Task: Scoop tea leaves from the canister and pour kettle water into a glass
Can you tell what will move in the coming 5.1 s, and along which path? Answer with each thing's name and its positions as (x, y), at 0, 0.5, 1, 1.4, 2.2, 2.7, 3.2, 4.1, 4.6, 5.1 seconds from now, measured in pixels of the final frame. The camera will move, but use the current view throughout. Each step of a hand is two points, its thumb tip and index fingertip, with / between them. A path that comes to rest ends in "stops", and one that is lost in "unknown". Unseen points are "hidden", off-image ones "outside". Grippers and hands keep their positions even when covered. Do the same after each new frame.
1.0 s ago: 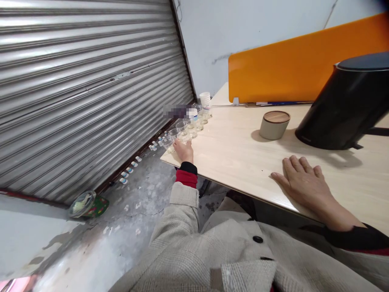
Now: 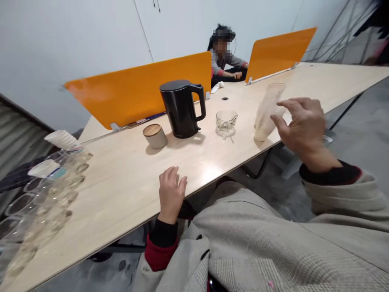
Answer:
clear plastic cup: hidden (267, 108) (253, 113) (253, 114) (258, 92) (165, 160) (160, 163) (159, 160) stops
short stack of clear plastic cups: (264, 125) (264, 122) (248, 127) stops
grey ceramic tea canister: (156, 138) (156, 138) (156, 138) (156, 138) (156, 138) (156, 138) (156, 138) (158, 139) (181, 155) (168, 185)
round wooden lid: (152, 130) (152, 130) (152, 130) (152, 130) (152, 130) (152, 130) (152, 130) (156, 130) (182, 144) (165, 177)
left hand: (184, 176)/(181, 168) (184, 177)/(181, 170) (184, 177)/(181, 171) (184, 177)/(181, 171) (182, 177)/(181, 171) (153, 186)/(151, 182) (155, 186)/(153, 182) (156, 186)/(152, 182) (158, 186)/(151, 181) (181, 193)/(155, 173)
right hand: (270, 116)/(274, 104) (270, 117)/(271, 114) (254, 121)/(254, 121) (253, 115)/(250, 118) (256, 101)/(254, 103) (165, 159)/(167, 165) (162, 161)/(155, 157) (152, 136)/(155, 123) (178, 157)/(178, 131) (163, 197)/(160, 163)

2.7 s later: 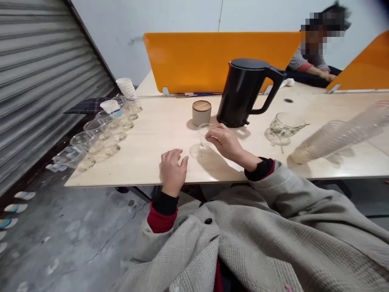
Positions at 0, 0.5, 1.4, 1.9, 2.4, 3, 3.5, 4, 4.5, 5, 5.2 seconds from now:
grey ceramic tea canister: (201, 114) (201, 114) (203, 116) (230, 141) (202, 162) (202, 162) (201, 160) (200, 161) (201, 161) stops
round wooden lid: (202, 105) (202, 105) (204, 107) (237, 129) (206, 154) (218, 142) (243, 152) stops
glass cup with wet tea leaves: (284, 127) (284, 127) (284, 127) (284, 127) (284, 127) (284, 127) (284, 127) (284, 126) (284, 125) (274, 125) (269, 126)
left hand: (185, 157)/(184, 153) (187, 158)/(186, 153) (188, 158)/(185, 153) (193, 159)/(187, 151) (210, 175)/(194, 146) (209, 174)/(193, 149) stops
right hand: (208, 138)/(207, 143) (204, 138)/(199, 132) (199, 110)/(205, 99) (227, 141)/(236, 115) (198, 170)/(204, 139) (215, 150)/(216, 130) (237, 153)/(245, 142) (273, 132)/(289, 125) (277, 126)/(281, 126) unknown

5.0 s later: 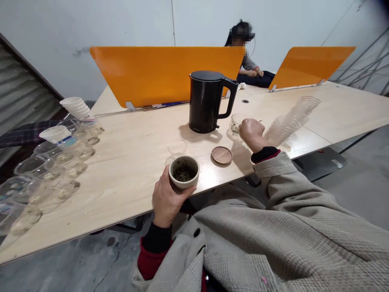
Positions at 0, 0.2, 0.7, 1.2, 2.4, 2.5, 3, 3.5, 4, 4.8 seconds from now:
long gold spoon: (253, 126) (253, 126) (253, 126) (253, 126) (231, 142) (228, 144) (195, 168) (197, 158) (202, 143) (192, 136)
left hand: (191, 185)/(170, 164) (191, 184)/(170, 164) (196, 186)/(172, 164) (194, 186)/(170, 164) (200, 190)/(177, 164) stops

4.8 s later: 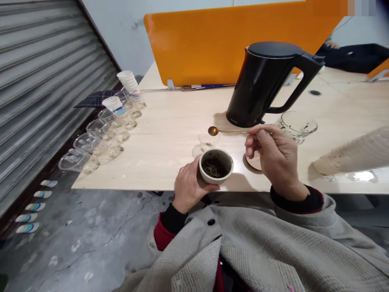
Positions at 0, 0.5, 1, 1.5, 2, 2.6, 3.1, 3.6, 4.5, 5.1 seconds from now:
grey ceramic tea canister: (215, 168) (215, 167) (213, 166) (214, 166) (219, 170) (215, 172) (213, 173) (239, 156) (203, 118) (205, 117)
round wooden lid: (252, 161) (252, 161) (252, 161) (252, 161) (253, 160) (216, 174) (213, 169) (249, 152) (204, 107) (205, 107)
long gold spoon: (233, 131) (228, 134) (311, 123) (306, 131) (305, 133) (305, 133) (305, 133) (305, 133) (305, 133) hidden
left hand: (222, 188)/(204, 155) (219, 186)/(204, 155) (218, 182)/(203, 155) (220, 183)/(204, 155) (228, 191)/(207, 158) (228, 188)/(209, 159) (228, 186)/(208, 158) (227, 194)/(209, 159) (225, 193)/(216, 172) (224, 190)/(216, 171)
right hand: (257, 130)/(248, 135) (249, 138)/(241, 140) (336, 126)/(326, 129) (308, 133)/(319, 128) (247, 163)/(252, 147) (212, 187)/(210, 156) (211, 180)/(203, 156) (234, 160)/(234, 128) (194, 113)/(197, 104) (302, 66)/(316, 52)

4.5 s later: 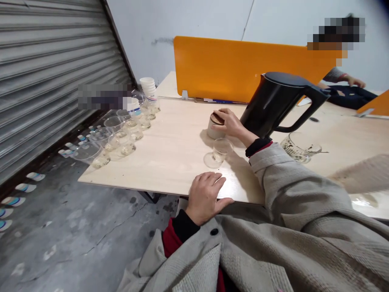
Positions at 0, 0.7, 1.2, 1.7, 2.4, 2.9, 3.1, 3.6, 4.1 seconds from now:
black electric kettle: (272, 104) (268, 108) (271, 115) (275, 124) (283, 133) (296, 157) (305, 166) (295, 172) (293, 172)
left hand: (236, 202)/(227, 180) (234, 199)/(226, 180) (218, 173)/(216, 156) (214, 156)/(224, 149) (216, 155)/(223, 152) (282, 193)/(258, 151) (301, 208)/(271, 160) (309, 209)/(273, 170) (294, 196)/(267, 169)
right hand: (208, 122)/(211, 114) (310, 94)/(322, 85) unknown

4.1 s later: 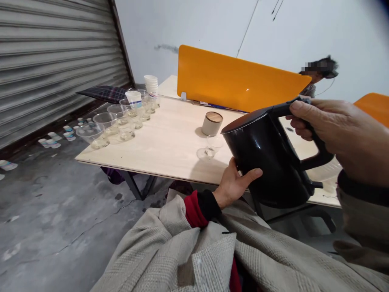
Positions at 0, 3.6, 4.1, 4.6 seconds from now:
black electric kettle: (267, 158) hidden hidden (253, 111)
left hand: (265, 168)/(249, 156) (196, 149)/(193, 144) (194, 148)/(191, 144) (192, 149)/(189, 146)

